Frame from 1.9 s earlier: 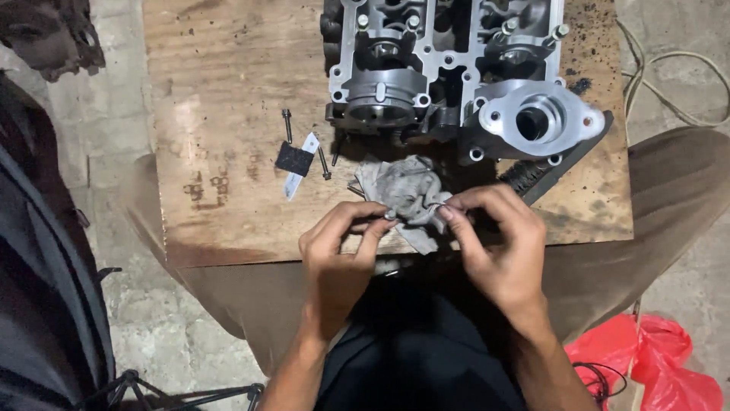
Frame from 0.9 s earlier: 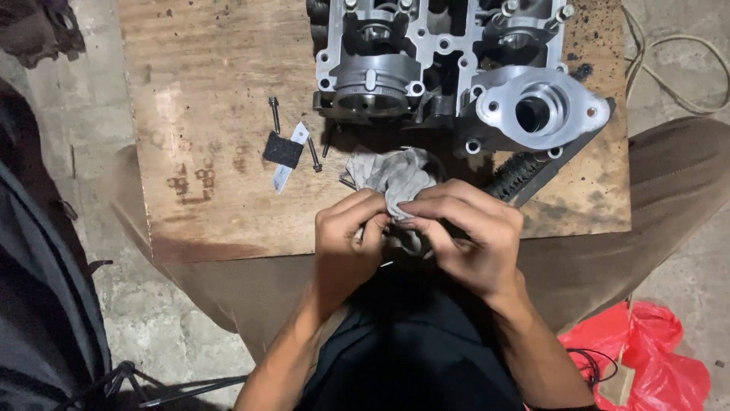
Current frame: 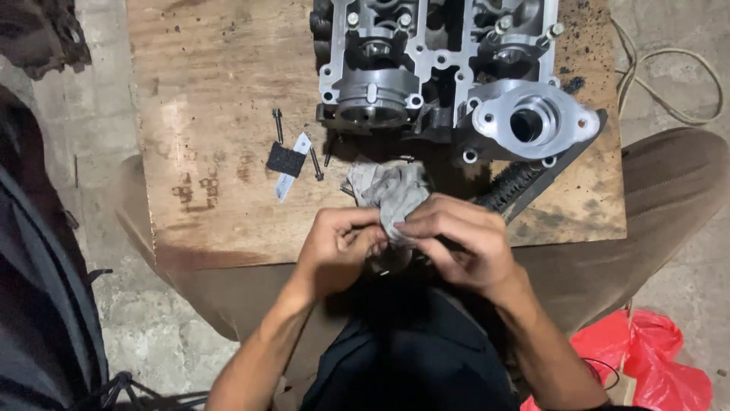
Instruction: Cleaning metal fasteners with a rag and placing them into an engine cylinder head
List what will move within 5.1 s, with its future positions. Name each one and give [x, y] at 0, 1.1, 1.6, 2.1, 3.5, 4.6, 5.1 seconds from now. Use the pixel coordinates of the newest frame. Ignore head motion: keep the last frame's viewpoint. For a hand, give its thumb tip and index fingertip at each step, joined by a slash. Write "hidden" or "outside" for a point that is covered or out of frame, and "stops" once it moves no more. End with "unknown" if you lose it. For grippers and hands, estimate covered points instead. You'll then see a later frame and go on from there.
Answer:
grey rag: [395, 203] [407, 208] [396, 208] [400, 195] [413, 211] stops
left hand: [387, 230]/[394, 236] [384, 186]/[395, 200] [375, 188]/[386, 201] [395, 219]/[397, 213] [384, 199]/[383, 189] [384, 196]/[382, 186] [378, 191]/[377, 183]
right hand: [404, 228]/[400, 234] [438, 202]/[429, 201] [410, 193]/[407, 192] [405, 237]/[416, 206] outside outside unknown

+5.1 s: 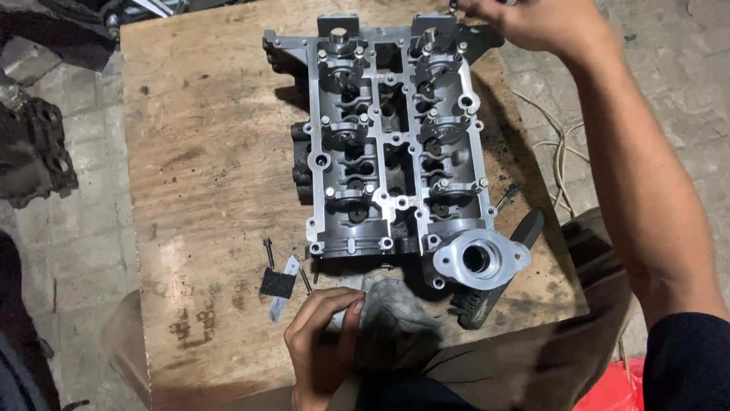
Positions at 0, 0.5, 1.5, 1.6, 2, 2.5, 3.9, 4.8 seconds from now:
black-handled wire brush: [496, 280] [496, 280] [496, 280] [496, 280] [506, 284] [502, 278] [572, 370] [657, 329]
steel bolt: hidden hidden [383, 347] [387, 350] [444, 354] [458, 356] hidden [515, 364]
left hand: [363, 306]/[361, 299] [354, 305]/[349, 295] [385, 355]/[382, 340] [390, 352]/[389, 331] [433, 361]/[438, 349] [454, 361]/[462, 350] [483, 357]/[502, 356] [488, 362]/[506, 359]

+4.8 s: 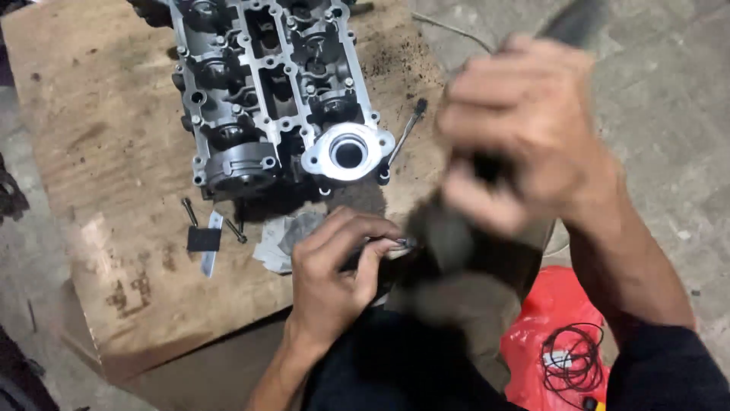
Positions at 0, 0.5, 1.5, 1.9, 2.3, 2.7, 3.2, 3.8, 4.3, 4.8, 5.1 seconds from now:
grey rag: [302, 235] [302, 235] [302, 235] [302, 235] [302, 235] [302, 235] [302, 235] [302, 235] [302, 235] [290, 268] [257, 272]
black-handled wire brush: [496, 160] [492, 149] [448, 210] [463, 214] [448, 178] [437, 236] [453, 241] [473, 165] [415, 207] [436, 185] [436, 185]
steel bolt: [404, 243] [397, 246] [395, 261] hidden hidden hidden hidden [353, 275] [272, 265] [263, 271] hidden
left hand: [381, 248]/[392, 239] [379, 252]/[386, 243] [379, 260]/[385, 260] [373, 258]/[378, 246] [379, 263]/[385, 257] [372, 263]/[378, 252] [377, 270]/[384, 265] [345, 277]/[347, 276] [279, 283]/[274, 269] [258, 279]/[256, 268] [246, 286]/[249, 266]
right hand: [439, 197]/[462, 176] [434, 191]/[452, 185] [421, 228]/[453, 215] [424, 230]/[452, 209] [407, 230]/[429, 212] [412, 259]/[436, 245] [424, 283]/[467, 280] [425, 193]/[447, 181] [404, 201]/[411, 192] [323, 257]/[316, 250] [291, 270]/[287, 253]

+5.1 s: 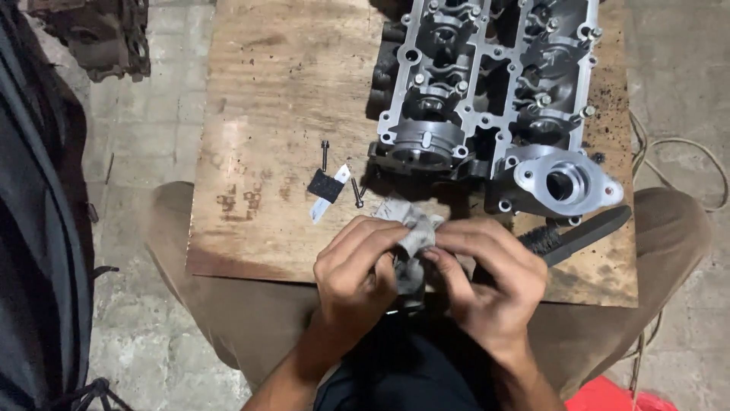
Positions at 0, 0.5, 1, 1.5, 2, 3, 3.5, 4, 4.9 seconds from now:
grey rag: [417, 245] [417, 246] [415, 245] [408, 246] [401, 250] [428, 258] [421, 241] [413, 241] [424, 240]
left hand: [388, 251]/[407, 235] [400, 245]/[413, 236] [407, 245]/[414, 228] [390, 236]/[415, 232] [396, 239]/[407, 242] outside outside outside outside
right hand: [425, 256]/[436, 239] [432, 250]/[439, 239] [424, 256]/[433, 235] [419, 235]/[428, 227] [430, 261]/[418, 256] [426, 259]/[425, 254] [417, 260]/[412, 256] [422, 262]/[414, 249] [434, 249]/[428, 233]

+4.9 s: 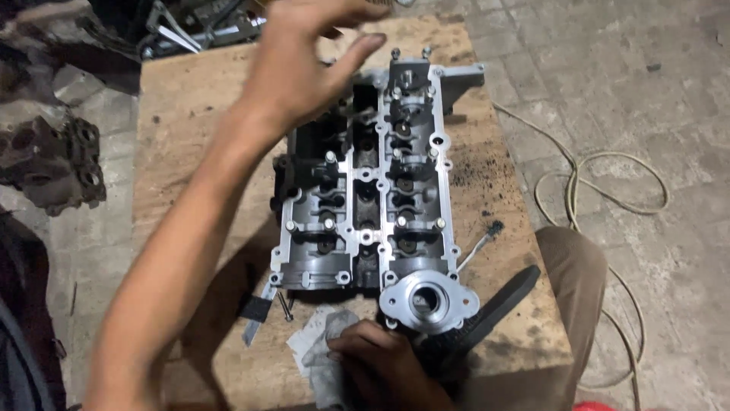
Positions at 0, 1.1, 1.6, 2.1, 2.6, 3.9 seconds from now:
grey rag: [328, 360] [293, 381] [293, 381] [293, 381] [293, 381] [303, 383]
steel bolt: hidden hidden [237, 298] [244, 341] [247, 357] hidden
left hand: [379, 41]/[384, 17] [276, 300]/[268, 287] [263, 303]/[264, 290] [247, 341]/[245, 335] [250, 349]/[246, 348] outside/[275, 377]
right hand: [345, 361]/[332, 350] [295, 308]/[301, 303] [284, 306]/[288, 303] [315, 304]/[321, 300] [299, 322]/[296, 324] [309, 410]/[310, 372]

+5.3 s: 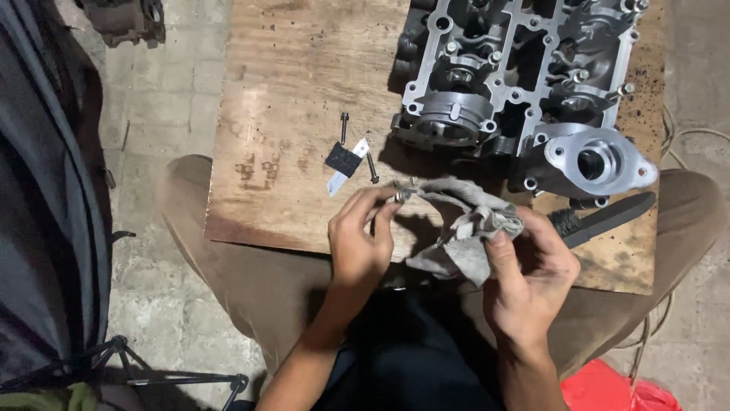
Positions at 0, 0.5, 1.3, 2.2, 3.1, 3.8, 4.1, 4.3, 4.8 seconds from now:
grey rag: [462, 228] [436, 226] [444, 234] [409, 224] [413, 224] [424, 251] [424, 251] hidden hidden
steel bolt: [400, 196] [404, 209] [410, 233] hidden [336, 196] outside outside outside outside
steel bolt: hidden hidden [418, 234] hidden [349, 197] outside outside outside outside
left hand: [391, 210]/[396, 194] [390, 228]/[406, 221] [392, 229]/[405, 226] [404, 239]/[404, 208] [345, 212]/[346, 202] outside outside outside outside
right hand: [492, 234]/[502, 210] [440, 262]/[454, 217] [462, 238]/[463, 210] [421, 249]/[428, 210] [417, 259]/[432, 208] outside outside outside outside

